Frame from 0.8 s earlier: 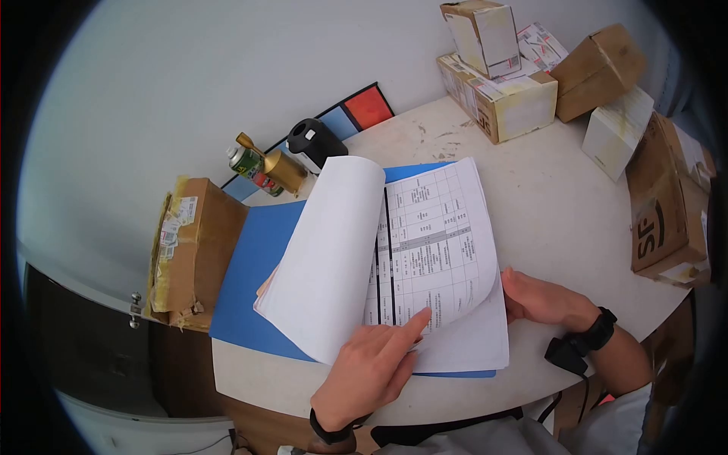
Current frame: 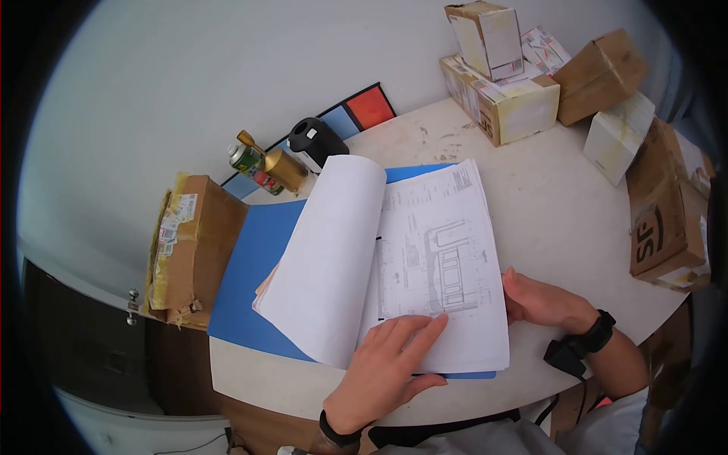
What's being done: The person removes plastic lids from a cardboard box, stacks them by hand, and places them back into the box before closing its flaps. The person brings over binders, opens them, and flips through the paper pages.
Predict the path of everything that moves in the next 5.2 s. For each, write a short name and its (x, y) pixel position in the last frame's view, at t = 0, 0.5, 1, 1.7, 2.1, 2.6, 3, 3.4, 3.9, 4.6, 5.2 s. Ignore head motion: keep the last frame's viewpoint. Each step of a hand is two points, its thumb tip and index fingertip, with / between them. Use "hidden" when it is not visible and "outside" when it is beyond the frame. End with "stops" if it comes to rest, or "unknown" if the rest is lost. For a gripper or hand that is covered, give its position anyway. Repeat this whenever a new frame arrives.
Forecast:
blue binder full of papers: (370, 273) (372, 272) (370, 271) (368, 274) (369, 271) (354, 277) (351, 263) (421, 266) (419, 276) (387, 293) hidden
blue binder with metal clip: hidden hidden hidden hidden hidden hidden hidden (338, 281) (396, 168) (365, 204) hidden
left hand: (443, 378)/(444, 316) (424, 366)/(426, 314) (272, 341)/(217, 320) (408, 351)/(412, 312) (257, 348)/(230, 333) (246, 348)/(237, 342) (274, 345)/(272, 326) (327, 321)/(318, 299) (364, 295)/(354, 277) (337, 334)/(312, 290) unknown
right hand: (503, 262)/(463, 295) (500, 265)/(464, 287) (500, 263)/(464, 297) (503, 261)/(464, 292) (479, 315)/(460, 298) (478, 316)/(464, 298) (478, 311)/(462, 292) (515, 238)/(496, 247) (475, 290)/(485, 235) (484, 338)/(491, 257) unknown

